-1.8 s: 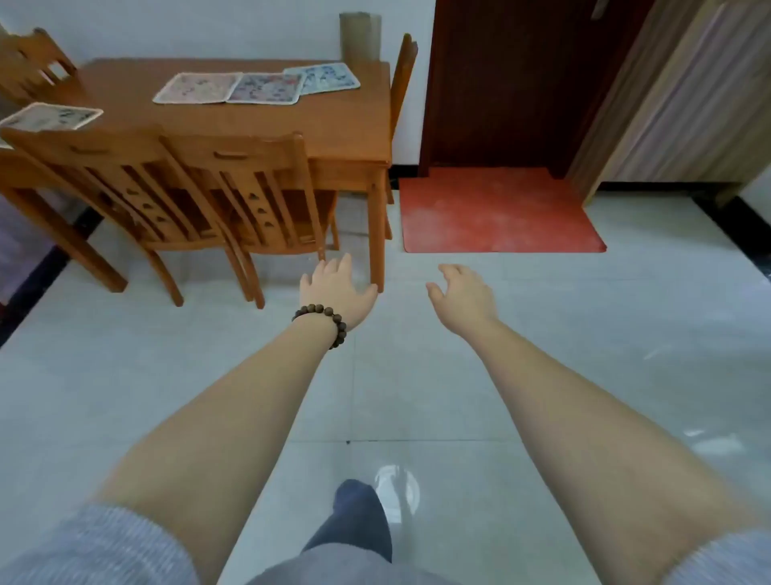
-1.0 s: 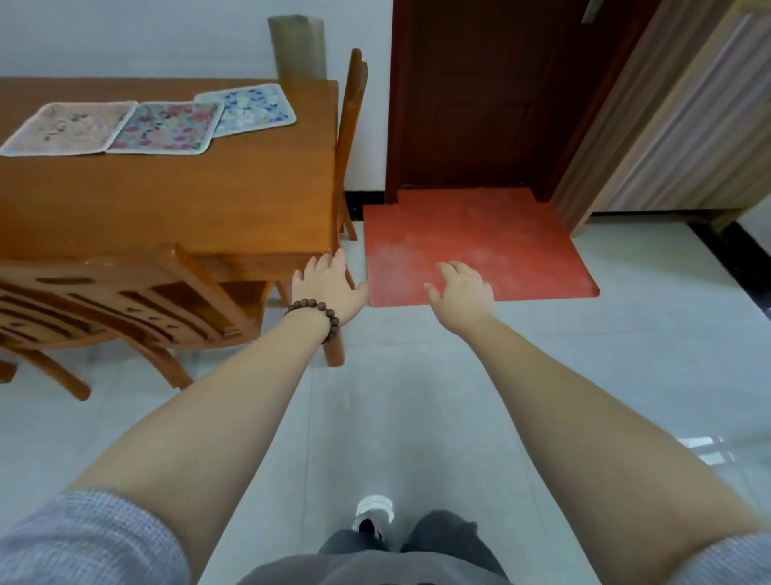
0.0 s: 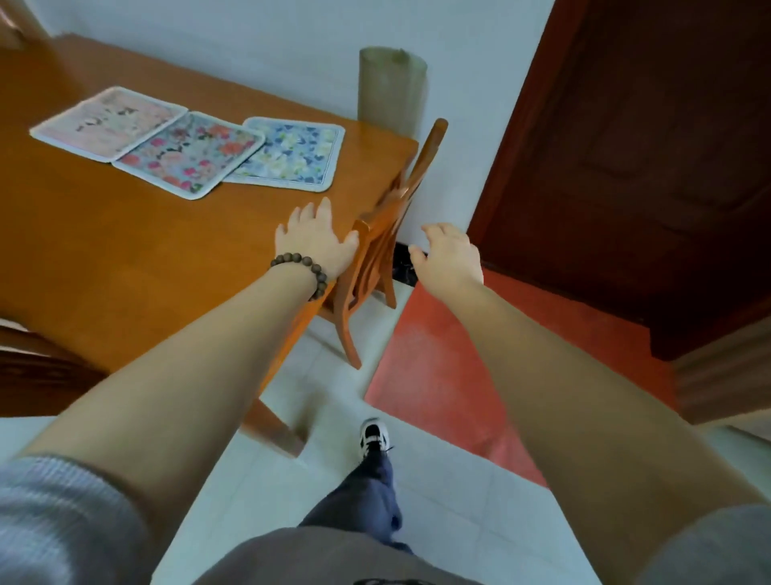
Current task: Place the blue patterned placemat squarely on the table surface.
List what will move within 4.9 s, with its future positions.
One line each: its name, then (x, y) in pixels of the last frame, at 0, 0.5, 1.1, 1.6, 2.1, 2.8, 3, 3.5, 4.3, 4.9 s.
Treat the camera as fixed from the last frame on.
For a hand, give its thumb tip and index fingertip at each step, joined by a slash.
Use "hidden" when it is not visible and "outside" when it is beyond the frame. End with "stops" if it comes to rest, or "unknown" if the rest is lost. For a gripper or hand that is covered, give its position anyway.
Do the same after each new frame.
blue floral placemat: (287, 153) (287, 153) (287, 153) (287, 153) (291, 154) (313, 155) (320, 159) (319, 162) (317, 174) (322, 170)
left hand: (355, 228)/(323, 197) (327, 137)/(296, 122) (287, 129)/(250, 128) (283, 140)/(248, 144) (281, 168)/(249, 171) (315, 178)/(283, 180) (330, 177)/(286, 185) (354, 188)/(300, 181) (304, 204)/(278, 206) (324, 171)/(270, 174)
right hand: (416, 242)/(426, 226) (363, 129)/(365, 118) (319, 107)/(313, 100) (312, 118)/(302, 114) (304, 136)/(295, 121) (340, 151)/(331, 136) (348, 158)/(341, 144) (301, 145)/(283, 128) (341, 160)/(329, 145) (352, 168)/(340, 149)

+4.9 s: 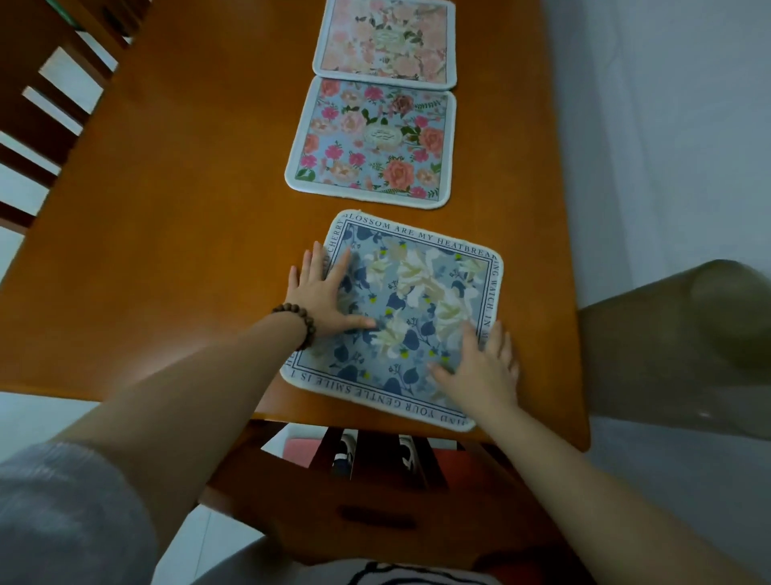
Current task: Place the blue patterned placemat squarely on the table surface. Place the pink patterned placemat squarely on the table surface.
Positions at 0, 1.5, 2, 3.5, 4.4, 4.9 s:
blue floral placemat: (399, 312) (393, 321) (396, 320) (391, 330) (393, 327) (376, 311)
left hand: (379, 323)/(349, 248) (308, 283)/(306, 243) (346, 313)/(326, 259) (332, 432)/(327, 331) (343, 376)/(321, 319) (222, 336)/(177, 297)
right hand: (428, 357)/(468, 317) (442, 321)/(479, 292) (435, 304)/(471, 275) (430, 440)/(462, 351) (440, 371)/(473, 323) (341, 306)/(352, 259)

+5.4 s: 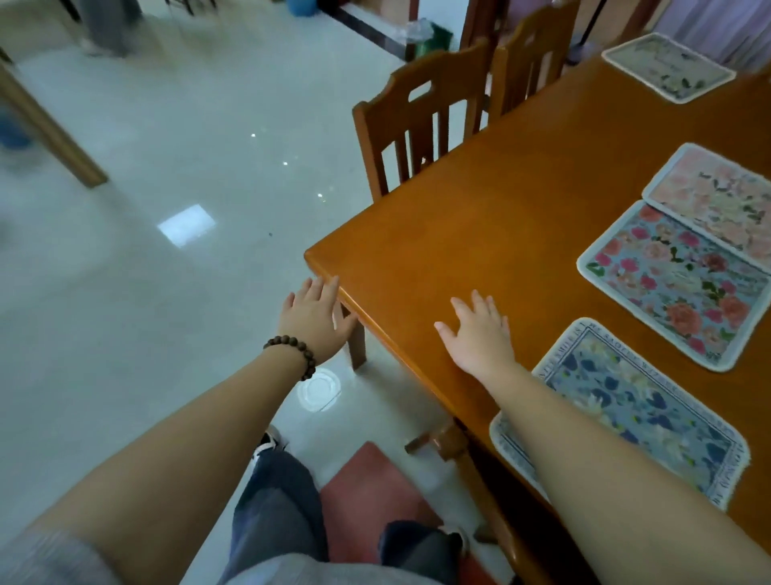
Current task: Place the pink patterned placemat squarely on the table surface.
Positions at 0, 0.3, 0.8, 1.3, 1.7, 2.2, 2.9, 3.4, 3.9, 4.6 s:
pink rose patterned placemat: (678, 282) (678, 282) (678, 282) (678, 282) (678, 282) (678, 282) (678, 282) (678, 282) (668, 279) (613, 243)
left hand: (355, 308)/(335, 272) (307, 260)/(302, 228) (352, 202)/(363, 171) (437, 137)/(465, 116) (494, 125)/(528, 111) (531, 104)/(567, 105) (545, 123)/(586, 126) (590, 193)/(635, 198) (610, 232)/(640, 247) (568, 197)/(580, 214)
right hand: (435, 318)/(455, 292) (359, 266)/(385, 250) (378, 213)/(410, 210) (437, 183)/(463, 195) (488, 165)/(513, 184) (506, 141)/(519, 162) (517, 150)/(526, 173) (574, 217)/(594, 243) (593, 247)/(613, 270) (533, 224)/(559, 233)

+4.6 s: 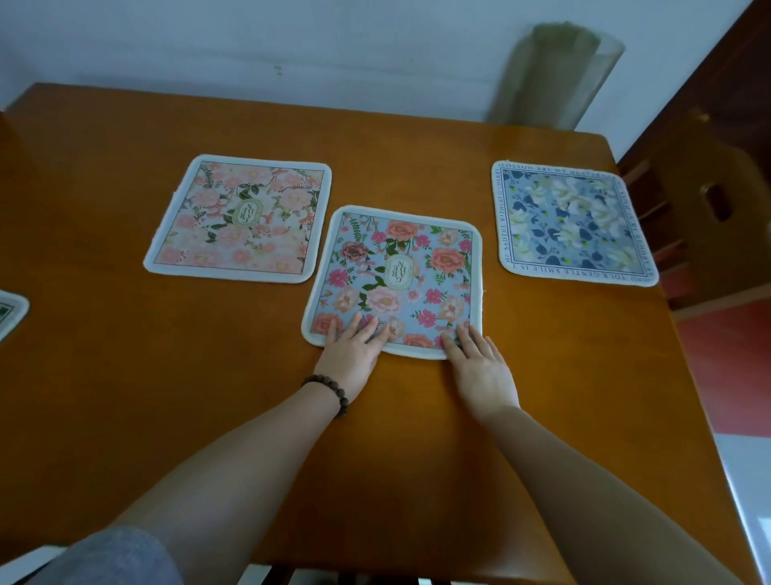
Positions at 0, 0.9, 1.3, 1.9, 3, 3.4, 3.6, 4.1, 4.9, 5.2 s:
pink rose patterned placemat: (396, 279) (390, 412) (391, 409) (404, 411) (410, 424) (409, 420) (398, 411) (397, 368) (415, 406) (420, 433)
left hand: (375, 345)/(387, 322) (362, 528)/(322, 453) (397, 503)/(311, 455) (379, 506)/(315, 425) (384, 563)/(342, 445) (366, 561)/(338, 454) (331, 522)/(304, 435) (326, 460)/(287, 401) (351, 497)/(324, 431) (346, 482)/(321, 430)
right hand: (454, 358)/(446, 325) (421, 525)/(442, 460) (438, 408)/(452, 361) (456, 385)/(480, 350) (444, 420)/(464, 376) (417, 374)/(422, 326) (418, 373)/(424, 319) (456, 394)/(484, 360) (470, 468)/(500, 428) (495, 479)/(528, 437)

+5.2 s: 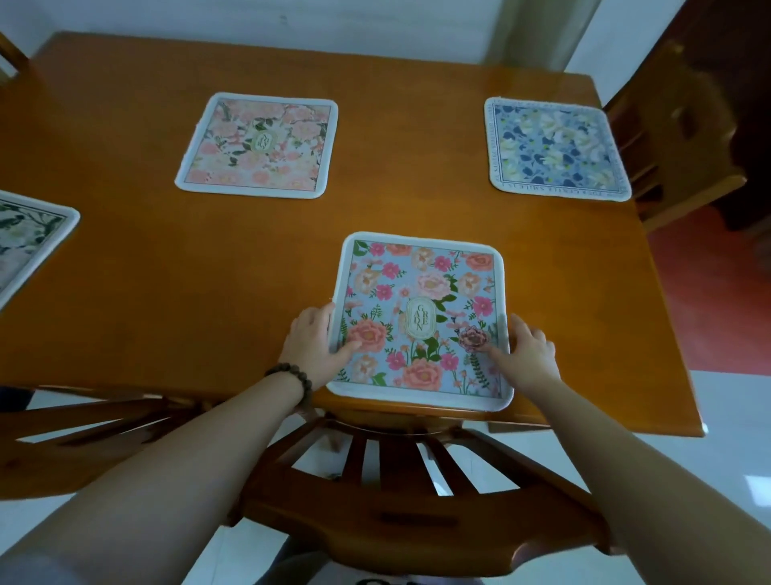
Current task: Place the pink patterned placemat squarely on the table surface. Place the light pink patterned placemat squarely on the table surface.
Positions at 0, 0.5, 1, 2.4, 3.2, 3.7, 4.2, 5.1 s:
pink rose patterned placemat: (420, 317) (424, 320) (422, 321) (437, 316) stops
light pink floral placemat: (260, 144) (260, 144) (260, 144) (260, 144) (260, 144) (260, 144) (260, 144) (213, 217)
left hand: (359, 338)/(337, 303) (380, 353)/(359, 300) (377, 414)/(364, 320) (263, 273)/(233, 240) (92, 242)/(86, 204) (154, 192)/(138, 162) (219, 202)/(197, 156) (149, 289)/(137, 232)
right hand: (482, 340)/(511, 312) (471, 350)/(499, 311) (455, 416)/(484, 331) (386, 268)/(397, 234) (177, 251)/(208, 222) (250, 206)/(278, 183) (279, 186)/(312, 169) (219, 289)/(259, 261)

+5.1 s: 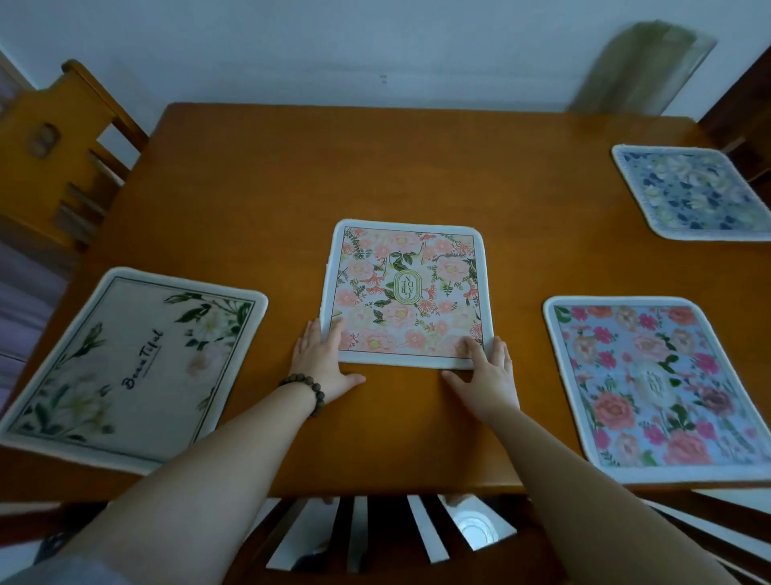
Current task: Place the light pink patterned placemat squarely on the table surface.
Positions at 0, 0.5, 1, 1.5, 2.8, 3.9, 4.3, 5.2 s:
light pink floral placemat: (407, 289) (392, 334) (395, 325) (400, 303) (407, 328) (370, 367) (364, 375) (377, 384)
left hand: (368, 374)/(340, 314) (340, 433)/(317, 363) (343, 440)/(327, 368) (364, 392)/(360, 340) (329, 411)/(327, 346) (336, 365)/(340, 315) (321, 379)/(304, 329) (341, 491)/(306, 392)
right hand: (443, 368)/(470, 334) (431, 415)/(467, 381) (419, 396)/(468, 373) (457, 321)/(497, 298) (439, 351)/(457, 338) (420, 415)/(460, 352) (420, 406)/(447, 340) (412, 499)/(444, 395)

